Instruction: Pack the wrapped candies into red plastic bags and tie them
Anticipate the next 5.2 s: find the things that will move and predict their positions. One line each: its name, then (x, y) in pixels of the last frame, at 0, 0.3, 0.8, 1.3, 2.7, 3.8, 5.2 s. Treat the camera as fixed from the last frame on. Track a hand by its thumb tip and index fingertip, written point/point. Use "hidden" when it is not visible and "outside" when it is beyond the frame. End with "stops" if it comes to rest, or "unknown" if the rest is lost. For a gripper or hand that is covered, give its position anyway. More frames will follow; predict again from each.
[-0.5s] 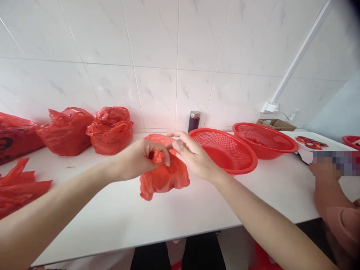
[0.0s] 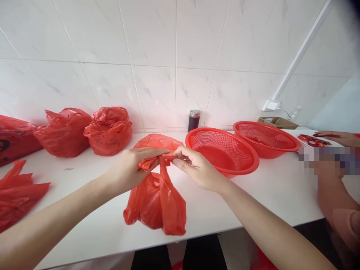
red plastic bag: (156, 201) (160, 195) (171, 215) (173, 220) (174, 196) (179, 195) (187, 197)
left hand: (156, 161)/(170, 152) (128, 178)/(135, 179) (163, 163)/(171, 171) (176, 174)/(174, 183) (163, 169)/(160, 176) (177, 187)/(177, 183) (185, 187)/(181, 192)
right hand: (172, 161)/(170, 165) (198, 179)/(202, 184) (190, 170)/(194, 178) (185, 219)/(191, 217) (195, 203)/(188, 197) (204, 183)/(201, 183) (181, 154)/(189, 160)

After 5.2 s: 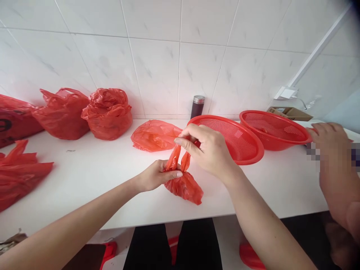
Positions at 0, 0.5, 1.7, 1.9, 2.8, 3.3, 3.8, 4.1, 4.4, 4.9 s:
red plastic bag: (183, 184) (172, 200) hidden hidden (27, 178) stops
red plastic bag: (155, 136) (155, 136) (155, 136) (155, 136) (155, 136) (158, 148) (160, 163) (160, 173) (161, 175) (166, 213)
red plastic colander basket: (274, 130) (274, 130) (274, 130) (274, 130) (274, 130) (274, 130) (274, 130) (274, 130) (274, 130) (258, 157)
left hand: (182, 174)/(178, 179) (177, 186)/(174, 190) unknown
right hand: (179, 139)/(187, 146) (200, 121)/(209, 142) (165, 177)/(166, 180) (166, 178)/(167, 182) (169, 160)/(169, 153) (157, 167)/(150, 165) (177, 159)/(173, 155) (188, 184)/(170, 172) (185, 194)/(171, 164) (255, 185)/(246, 178)

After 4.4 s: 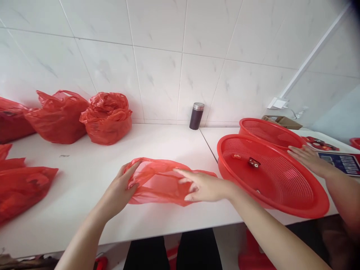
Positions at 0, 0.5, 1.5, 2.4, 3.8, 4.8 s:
red plastic bag: (163, 182) (170, 224) (178, 221) (174, 206) (184, 209) (173, 204)
red plastic colander basket: (270, 175) (259, 165) (206, 149) stops
dark red and orange wrapped candies: (254, 163) (254, 163) (215, 156) (190, 199) stops
red patterned and white wrapped candies: (256, 190) (256, 190) (256, 190) (256, 190) (188, 156) (172, 196)
left hand: (138, 180)/(142, 160) (140, 193)/(148, 175) (146, 192)/(150, 179) (153, 191)/(148, 171) (152, 189)/(147, 173) (151, 195)/(148, 174)
right hand: (191, 204)/(175, 171) (258, 193)/(248, 186) (208, 155)/(204, 148) (179, 192)/(175, 199) (186, 159)/(181, 155) (190, 186)/(176, 183)

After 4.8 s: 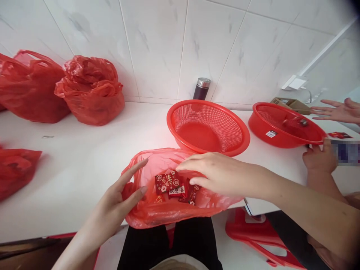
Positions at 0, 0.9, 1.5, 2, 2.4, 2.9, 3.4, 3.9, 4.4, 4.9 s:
red plastic bag: (172, 191) (176, 188) (175, 193) (184, 167) (172, 147) (157, 181) (157, 162) (157, 180) (145, 168) (156, 166)
red plastic colander basket: (208, 129) (213, 127) (293, 117) stops
left hand: (147, 185)/(143, 160) (139, 190)/(140, 186) (110, 194)/(114, 197) unknown
right hand: (193, 176)/(176, 172) (220, 156)/(205, 144) (232, 177)/(224, 156) (263, 85)/(258, 72) (238, 96)/(236, 74) (151, 84)/(141, 61) (176, 123)/(168, 112) (163, 138)/(153, 129) (186, 144)/(193, 151) (161, 158)/(167, 148)

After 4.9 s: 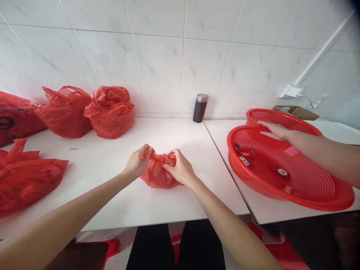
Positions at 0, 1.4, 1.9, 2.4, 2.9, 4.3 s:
red plastic bag: (160, 172) (165, 168) (166, 168) (163, 164) (166, 163) (110, 173)
left hand: (151, 148)/(151, 155) (150, 159)/(153, 159) (151, 158)/(154, 159) (145, 153)/(146, 156) (141, 139)/(139, 141) (119, 154)/(111, 155)
right hand: (164, 164)/(170, 155) (183, 161)/(180, 159) (182, 161)/(182, 162) (187, 151)/(197, 159) (193, 148)/(200, 154) (182, 159)/(182, 157)

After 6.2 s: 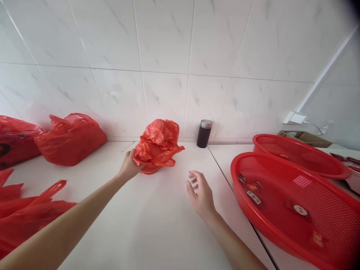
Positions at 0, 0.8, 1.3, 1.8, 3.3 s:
red bag stuffed with plastic bags: (156, 149) (154, 143) (145, 145) stops
red plastic bag: hidden (198, 162) (203, 178) (187, 206) (179, 233)
crumpled red plastic bags: hidden hidden (177, 167) (185, 156) (185, 156)
left hand: (146, 161)/(141, 152) (153, 151)/(139, 137) (197, 185)/(192, 165) unknown
right hand: (188, 181)/(188, 171) (201, 177)/(199, 170) (217, 181)/(209, 184) (216, 183)/(209, 179) (218, 200)/(215, 199)

